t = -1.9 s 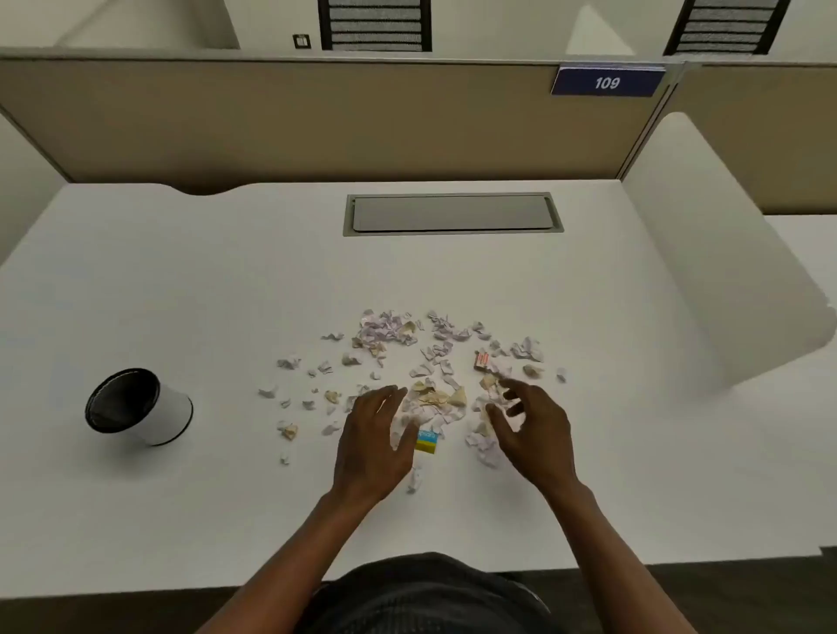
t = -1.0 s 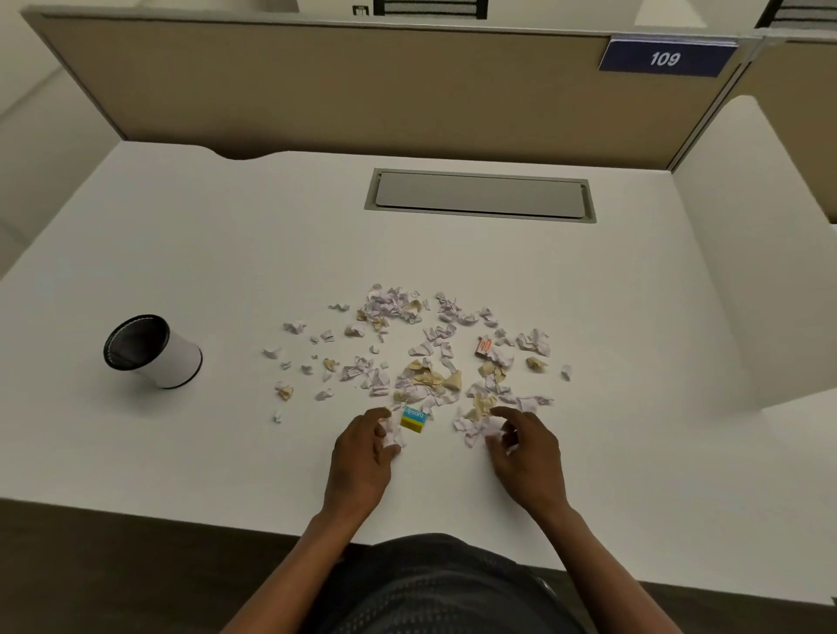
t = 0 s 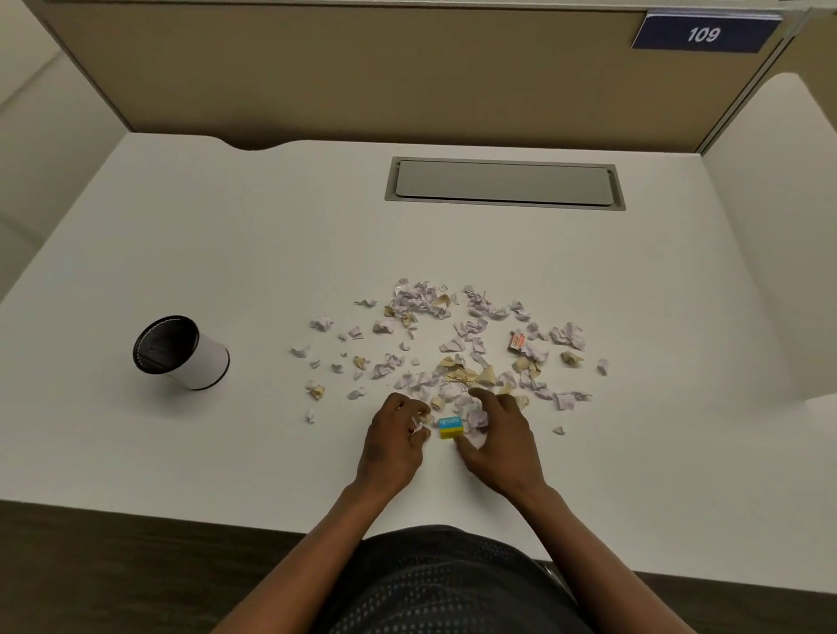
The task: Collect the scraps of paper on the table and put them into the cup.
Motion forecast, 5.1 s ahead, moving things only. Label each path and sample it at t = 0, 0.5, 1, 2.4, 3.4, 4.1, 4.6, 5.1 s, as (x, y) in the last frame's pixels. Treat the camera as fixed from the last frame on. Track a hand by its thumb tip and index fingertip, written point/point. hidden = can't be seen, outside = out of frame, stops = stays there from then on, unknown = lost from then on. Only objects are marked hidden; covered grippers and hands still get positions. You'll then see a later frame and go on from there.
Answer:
bunch of paper scraps with blue-yellow piece: (449, 424) (435, 424) (425, 424) (260, 355) (152, 335) (163, 355) stops
small white paper scrap: hidden hidden hidden hidden (201, 398) (201, 398) (214, 389) (155, 344)
left hand: (425, 431)/(426, 409) (403, 436)/(386, 386) (412, 435)/(410, 408) (243, 352)/(255, 348) (120, 340)/(140, 322) (222, 403)/(210, 390) (223, 390)/(228, 382) (155, 341)/(158, 341)
right hand: (454, 434)/(471, 390) (416, 434)/(445, 380) (414, 439)/(427, 406) (242, 372)/(256, 353) (167, 332)/(142, 324) (242, 339)/(229, 333) (338, 379)/(331, 372) (321, 382)/(312, 377)

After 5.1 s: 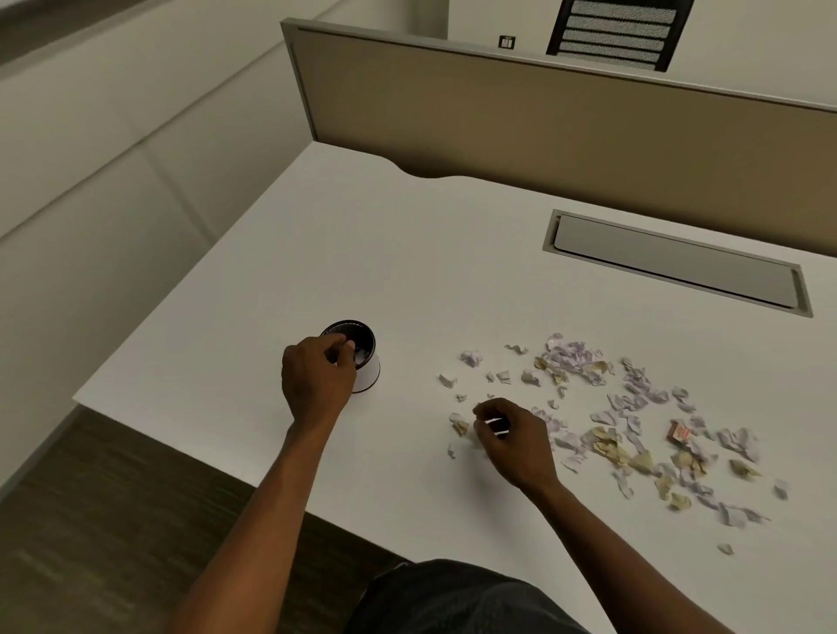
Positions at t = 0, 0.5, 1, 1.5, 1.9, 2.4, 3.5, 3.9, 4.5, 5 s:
bunch of small white paper scraps: (484, 392) (484, 392) (469, 395) (467, 405) (481, 401) (480, 414) (484, 427) (480, 425) (471, 401) (420, 338)
left hand: (345, 343)/(344, 342) (464, 454)/(451, 410) (467, 440)/(427, 366) (486, 438)/(444, 367) (495, 442)/(460, 368) (461, 442)/(439, 378) (486, 449)/(480, 400) (481, 439)/(480, 420) (471, 413)/(471, 388) (417, 349)/(418, 326)
right hand: (479, 422)/(474, 415) (480, 426)/(466, 404) (502, 372)/(481, 337) (491, 401)/(477, 366) (513, 387)/(499, 358) (539, 415)/(524, 378) (486, 451)/(493, 404) (484, 435)/(481, 426) (474, 412)/(477, 400) (424, 352)/(426, 335)

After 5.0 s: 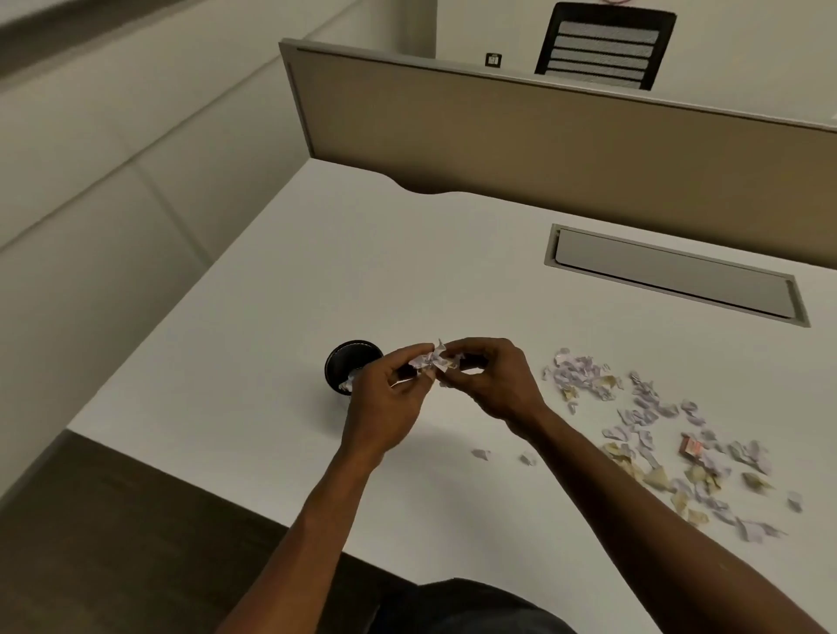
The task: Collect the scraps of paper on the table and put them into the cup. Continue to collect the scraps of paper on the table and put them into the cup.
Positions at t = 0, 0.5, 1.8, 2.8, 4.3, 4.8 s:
bunch of small white paper scraps: (435, 359) (352, 351) (364, 378) stops
left hand: (431, 370)/(431, 346) (347, 363)/(344, 341) (350, 365)/(355, 350) (498, 451)/(506, 448) (591, 454)/(583, 428) (573, 441)/(582, 422)
right hand: (437, 372)/(439, 355) (356, 356)/(357, 339) (406, 359)/(385, 350) (622, 491)/(622, 481) (657, 482)/(659, 465) (600, 458)/(612, 424)

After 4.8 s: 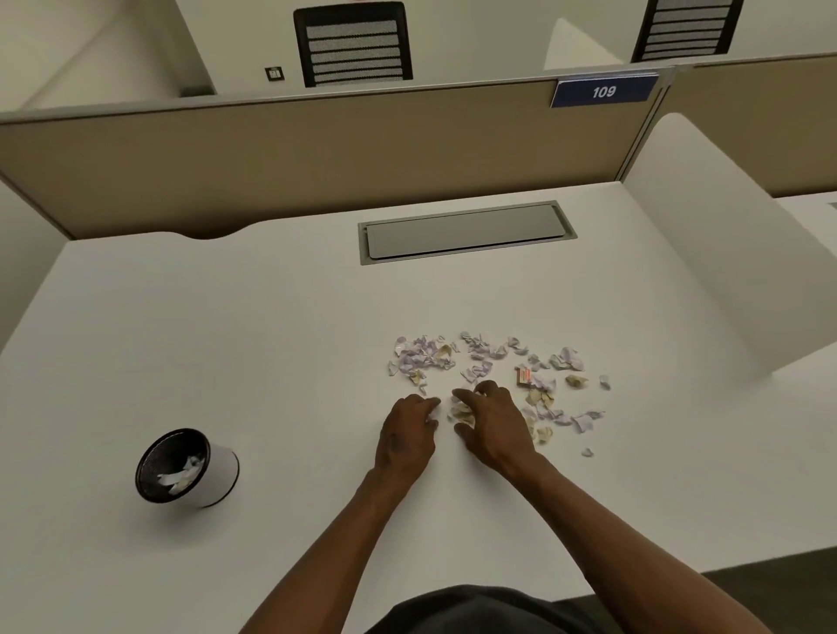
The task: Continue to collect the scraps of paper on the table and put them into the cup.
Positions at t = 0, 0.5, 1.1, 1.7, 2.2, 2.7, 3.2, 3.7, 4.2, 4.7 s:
bunch of tan and white paper scraps: (459, 410) (451, 410) (423, 411) (202, 414) (167, 449) (181, 469) stops
bunch of yellowish and white paper scraps: (539, 426) (539, 426) (539, 426) (539, 426) (539, 426) (539, 426) (539, 426) (539, 426) (507, 427) (505, 427)
left hand: (432, 420)/(435, 399) (446, 418)/(452, 414) (420, 421)/(418, 412) (184, 438)/(181, 423) (149, 463)/(144, 454) (101, 486)/(108, 468) (318, 453)/(321, 440) (457, 458)/(444, 426) (510, 455)/(482, 407) (513, 452)/(487, 380)
right hand: (456, 425)/(457, 389) (462, 425)/(460, 420) (421, 426)/(420, 421) (190, 440)/(195, 427) (159, 464)/(153, 445) (202, 431)/(173, 426) (349, 433)/(342, 424) (530, 435)/(530, 414) (539, 452)/(526, 427) (524, 440)/(519, 436)

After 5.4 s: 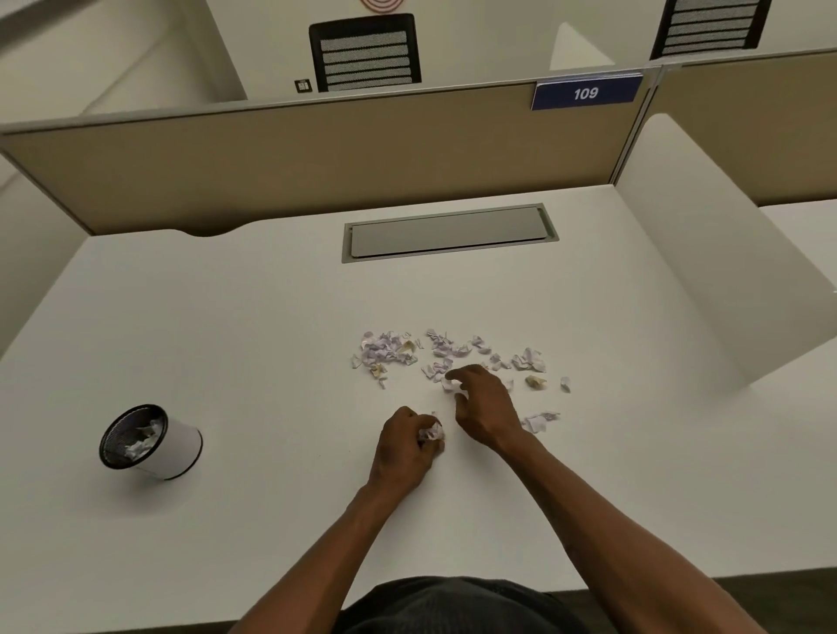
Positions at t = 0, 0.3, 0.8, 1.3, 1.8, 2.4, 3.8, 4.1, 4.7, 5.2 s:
bunch of yellowish and white paper scraps: (432, 433) (397, 440) (375, 422) (328, 463) (364, 475) (282, 482) (138, 438) stops
small white paper scrap: (106, 458) (106, 458) (106, 458) (106, 458) (106, 458) (106, 458) (106, 458) (106, 458) (102, 452) (127, 432)
left hand: (441, 437)/(439, 428) (407, 440)/(401, 433) (384, 422)/(385, 410) (332, 454)/(339, 447) (359, 473)/(367, 460) (289, 474)/(297, 473) (65, 421)/(82, 411) (63, 469)/(74, 453) (104, 472)/(113, 461) (127, 435)/(132, 425)
right hand: (462, 397)/(449, 378) (445, 403)/(437, 404) (439, 425)/(424, 408) (426, 454)/(421, 465) (410, 452)/(403, 457) (365, 460)/(363, 456) (141, 411)/(122, 404) (159, 413)/(135, 416) (229, 426)/(217, 426) (249, 419)/(241, 416)

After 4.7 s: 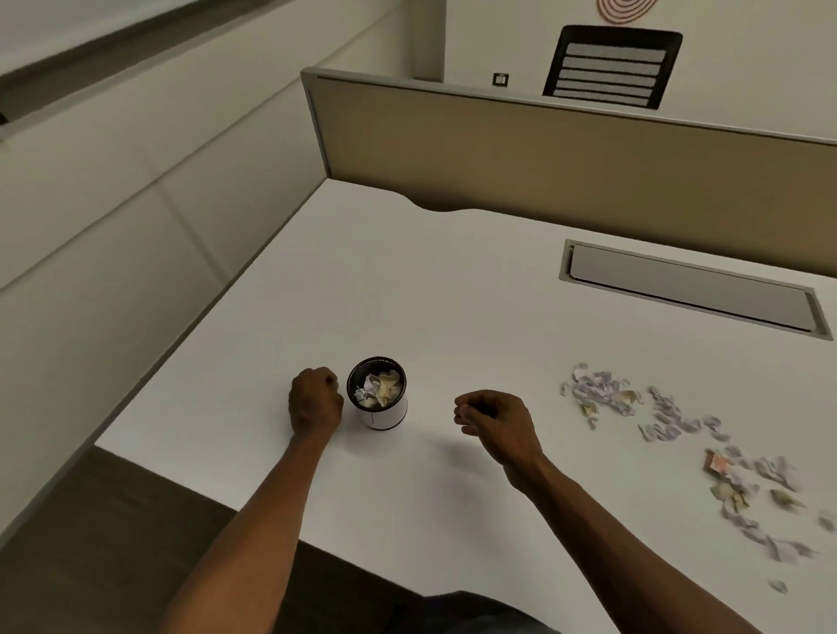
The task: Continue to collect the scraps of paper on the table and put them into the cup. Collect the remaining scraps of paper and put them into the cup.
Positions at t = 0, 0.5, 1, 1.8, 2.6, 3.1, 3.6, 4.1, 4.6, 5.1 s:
bunch of pale lilac paper scraps: (599, 391) (599, 391) (599, 391) (611, 393) (561, 423) (574, 429) (566, 429) (508, 378) (383, 360) (370, 371)
small white paper scrap: (330, 380) (379, 380) hidden hidden hidden hidden hidden hidden hidden hidden
left hand: (325, 399)/(334, 392) (378, 383)/(383, 375) (485, 400)/(492, 392) (598, 423)/(597, 382) (575, 458)/(558, 392) (569, 449)/(558, 404) (562, 434)/(559, 425) (510, 389)/(500, 378) (385, 371)/(375, 362) (358, 374)/(357, 357)
right hand: (465, 412)/(456, 408) (485, 414)/(478, 407) (551, 452)/(545, 442) (656, 467)/(652, 459) (594, 438)/(581, 414) (592, 450)/(591, 412) (568, 430)/(569, 424) (506, 391)/(505, 372) (385, 369)/(384, 355) (374, 369)/(372, 355)

